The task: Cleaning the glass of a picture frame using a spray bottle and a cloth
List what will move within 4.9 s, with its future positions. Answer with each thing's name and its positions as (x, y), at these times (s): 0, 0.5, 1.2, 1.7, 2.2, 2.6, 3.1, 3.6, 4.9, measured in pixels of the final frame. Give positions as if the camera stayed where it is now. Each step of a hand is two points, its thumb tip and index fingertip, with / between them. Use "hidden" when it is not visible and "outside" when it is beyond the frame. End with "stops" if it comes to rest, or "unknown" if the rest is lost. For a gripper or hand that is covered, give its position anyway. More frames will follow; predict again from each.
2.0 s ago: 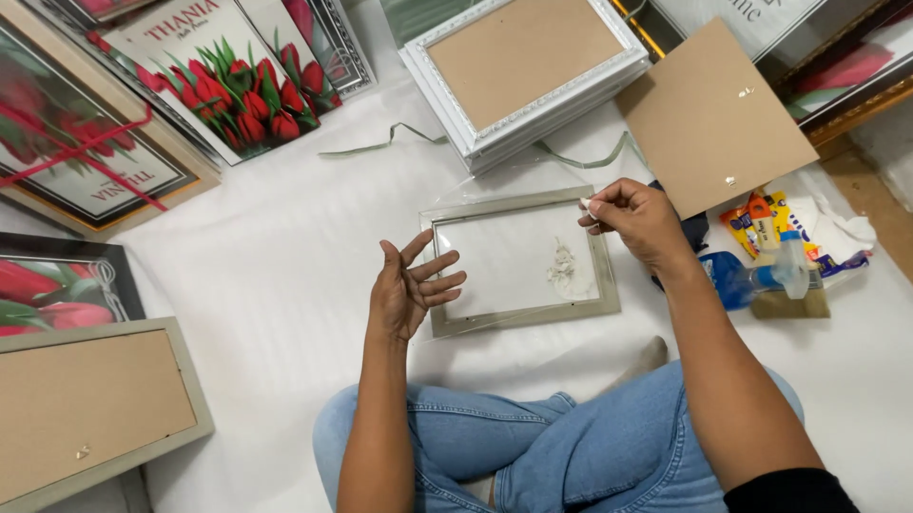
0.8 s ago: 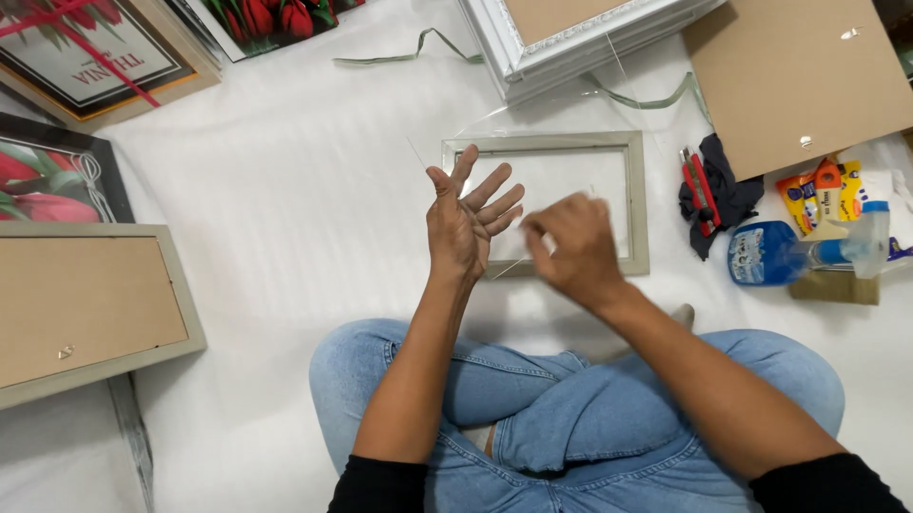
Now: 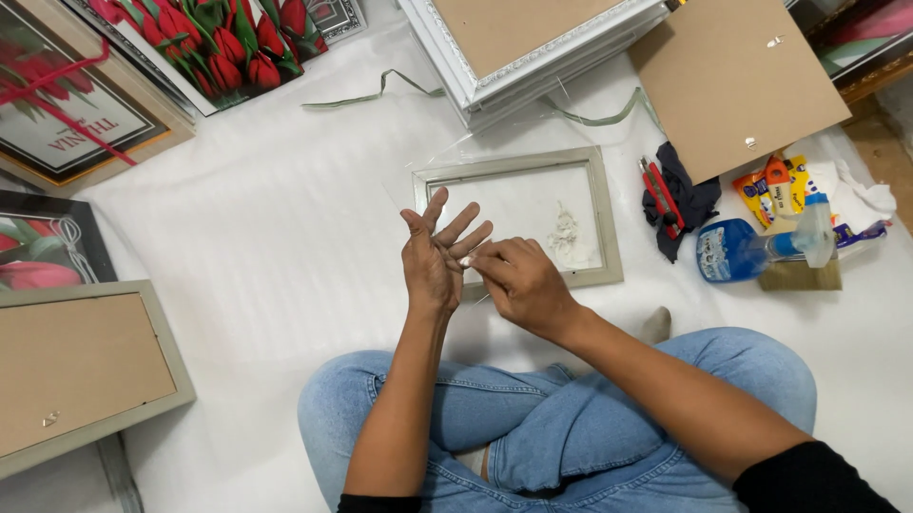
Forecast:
small white cleaning wad: (465, 261) (507, 222) (487, 251) (534, 213) (616, 166) (466, 268) (595, 164) (612, 154) (539, 181)
left hand: (394, 214)/(441, 193) (398, 212)/(450, 196) (384, 214)/(435, 190) (377, 214)/(427, 189) (380, 217)/(431, 190) (391, 216)/(441, 189) (397, 220)/(453, 194) (414, 212)/(461, 182) (423, 220)/(464, 190)
right hand: (476, 265)/(471, 266) (515, 232)/(511, 223) (496, 257)/(495, 255) (537, 217)/(541, 218) (615, 163)/(621, 165) (472, 273)/(476, 270) (598, 174)/(606, 172) (613, 159)/(621, 163) (551, 190)/(542, 187)

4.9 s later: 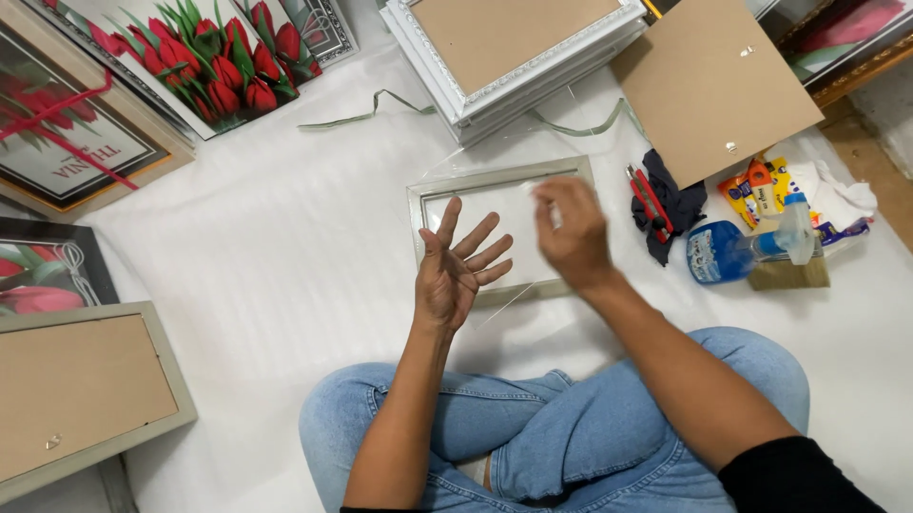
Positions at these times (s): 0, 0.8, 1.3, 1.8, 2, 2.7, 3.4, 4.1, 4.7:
clear glass pane: (514, 209) (518, 214) (523, 222) (522, 220) (524, 221) (529, 222) (510, 224) (499, 198) (510, 201)
small white cleaning wad: (529, 190) (461, 261) (547, 173) (624, 138) (496, 213) (622, 138) (461, 254) (506, 231) (510, 223)
left hand: (418, 230)/(458, 199) (419, 236)/(466, 204) (438, 236)/(487, 207) (442, 235)/(492, 211) (446, 240)/(492, 214) (449, 243)/(501, 219) (411, 242)/(496, 221) (382, 227)/(426, 191) (393, 233)/(440, 198)
right hand: (541, 198)/(532, 195) (470, 261)/(467, 259) (552, 182)/(547, 184) (625, 149)/(626, 149) (505, 217)/(503, 228) (624, 151)/(627, 150) (460, 250)/(456, 249) (511, 235)/(507, 237) (514, 225)/(511, 232)

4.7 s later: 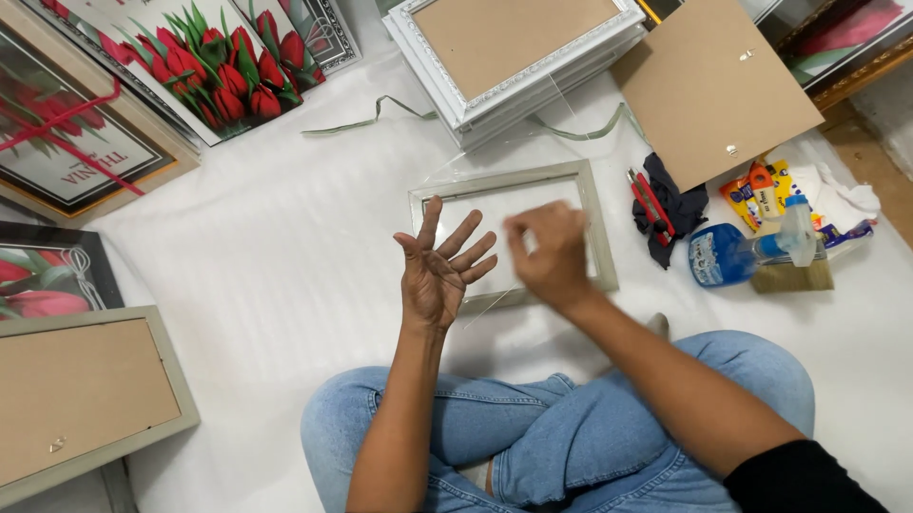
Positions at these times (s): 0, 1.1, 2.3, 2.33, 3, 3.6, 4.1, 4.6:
clear glass pane: (506, 201) (518, 219) (506, 207) (503, 206) (490, 202) (502, 206) (518, 216) (528, 224)
small white cleaning wad: (506, 222) (560, 170) (453, 281) (449, 285) (458, 281) (449, 287) (478, 248) (484, 232)
left hand: (392, 234)/(438, 199) (432, 241)/(483, 209) (390, 240)/(453, 203) (385, 237)/(448, 201) (378, 228)/(421, 197) (397, 231)/(440, 200) (425, 243)/(463, 211) (483, 255)/(501, 242)
right hand: (511, 225)/(508, 231) (567, 180)/(560, 187) (458, 285)/(457, 286) (461, 283)/(460, 284) (471, 289)/(467, 289) (459, 292)/(462, 293) (484, 249)/(484, 258) (483, 238)/(484, 240)

